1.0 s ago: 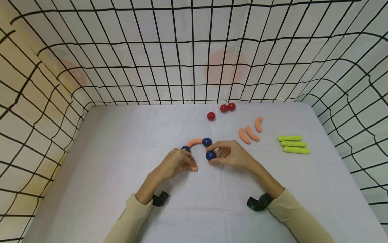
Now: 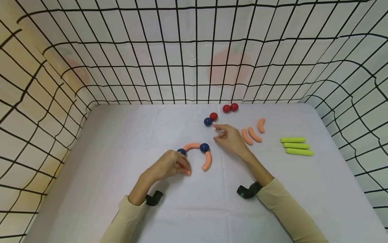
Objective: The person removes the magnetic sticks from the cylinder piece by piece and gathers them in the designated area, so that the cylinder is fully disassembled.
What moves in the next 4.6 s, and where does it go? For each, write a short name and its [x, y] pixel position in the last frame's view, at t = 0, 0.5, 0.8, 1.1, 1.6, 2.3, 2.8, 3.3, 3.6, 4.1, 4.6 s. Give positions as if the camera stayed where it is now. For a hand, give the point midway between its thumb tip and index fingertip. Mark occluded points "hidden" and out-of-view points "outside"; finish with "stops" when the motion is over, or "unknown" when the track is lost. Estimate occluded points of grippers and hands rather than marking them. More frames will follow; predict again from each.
blue magnetic ball: [208, 122] [193, 108] stops
blue magnetic ball: [204, 148] [204, 148] [204, 148] [205, 147] [202, 151] [202, 154] stops
blue magnetic ball: [181, 152] [181, 152] [183, 159] [184, 164] [185, 171] [188, 177] stops
curved peach magnetic stick: [208, 161] [208, 161] [210, 160] [212, 160] [213, 159] [213, 157] [214, 153] [220, 152] [226, 146] [232, 140] [238, 138]
curved peach magnetic stick: [192, 146] [192, 146] [194, 145] [193, 149] [192, 156] [189, 166] stops
curved peach magnetic stick: [183, 169] [184, 169] [184, 169] [188, 174] [196, 182] [200, 187] stops
left hand: [193, 172] [198, 155] [202, 146] [202, 149] [205, 152] [204, 155] stops
right hand: [217, 132] [215, 143] [211, 155] [213, 157] [212, 156] [217, 158] [216, 153] [224, 149] [231, 146] [239, 140] [241, 138]

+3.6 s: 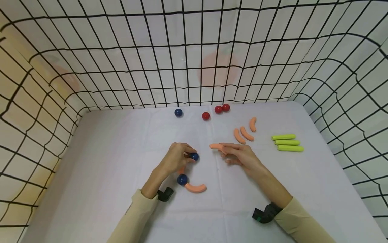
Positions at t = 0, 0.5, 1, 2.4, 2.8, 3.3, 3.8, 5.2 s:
blue magnetic ball: [194, 157] [194, 157] [195, 156] [196, 158] [198, 157] [203, 156] stops
blue magnetic ball: [182, 180] [182, 180] [182, 180] [182, 180] [183, 178] [184, 170] [183, 164] [184, 168]
curved peach magnetic stick: [218, 146] [224, 140] [230, 138] stops
curved peach magnetic stick: [183, 167] [183, 167] [183, 167] [185, 165] [186, 164] [190, 159] [192, 157] [193, 156]
curved peach magnetic stick: [195, 188] [195, 188] [195, 188] [195, 188] [195, 189] [193, 185] [188, 182] [190, 182]
left hand: [199, 157] [199, 157] [199, 157] [195, 165] [197, 164] [196, 165] [195, 161] [197, 155]
right hand: [224, 146] [232, 139] [234, 138] [201, 154] [199, 157] [203, 155] stops

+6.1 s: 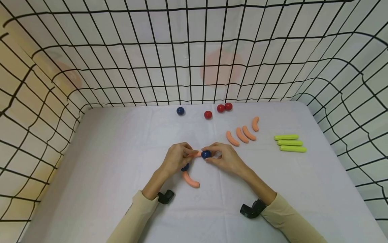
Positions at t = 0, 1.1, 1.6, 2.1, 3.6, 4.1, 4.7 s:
blue magnetic ball: [206, 155] [203, 137] [200, 116] stops
blue magnetic ball: [185, 167] [183, 168] [184, 169] [183, 167] [190, 159] stops
curved peach magnetic stick: [194, 155] [193, 155] [193, 156] [192, 157] [203, 158] stops
curved peach magnetic stick: [190, 181] [188, 182] [189, 182] [189, 182] [183, 173] stops
left hand: [199, 155] [198, 155] [198, 156] [190, 166] [194, 158] stops
right hand: [207, 155] [207, 137] [205, 142] [197, 155] [201, 157] [203, 157] [199, 156]

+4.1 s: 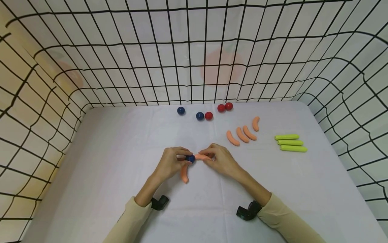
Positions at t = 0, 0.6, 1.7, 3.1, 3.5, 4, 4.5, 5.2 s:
blue magnetic ball: [190, 159] [192, 158] [190, 159] [189, 159] [190, 158] [191, 156] [190, 154] [191, 128]
curved peach magnetic stick: [203, 157] [204, 157] [217, 148] [224, 140] stops
curved peach magnetic stick: [184, 173] [185, 173] [184, 173] [184, 174] [186, 173] [191, 172] [193, 169] [191, 175]
left hand: [195, 159] [196, 158] [194, 159] [194, 159] [195, 158] [196, 156] [194, 153] [182, 125]
right hand: [203, 157] [200, 156] [215, 144] [227, 140] [228, 143] [201, 164] [197, 172] [197, 175]

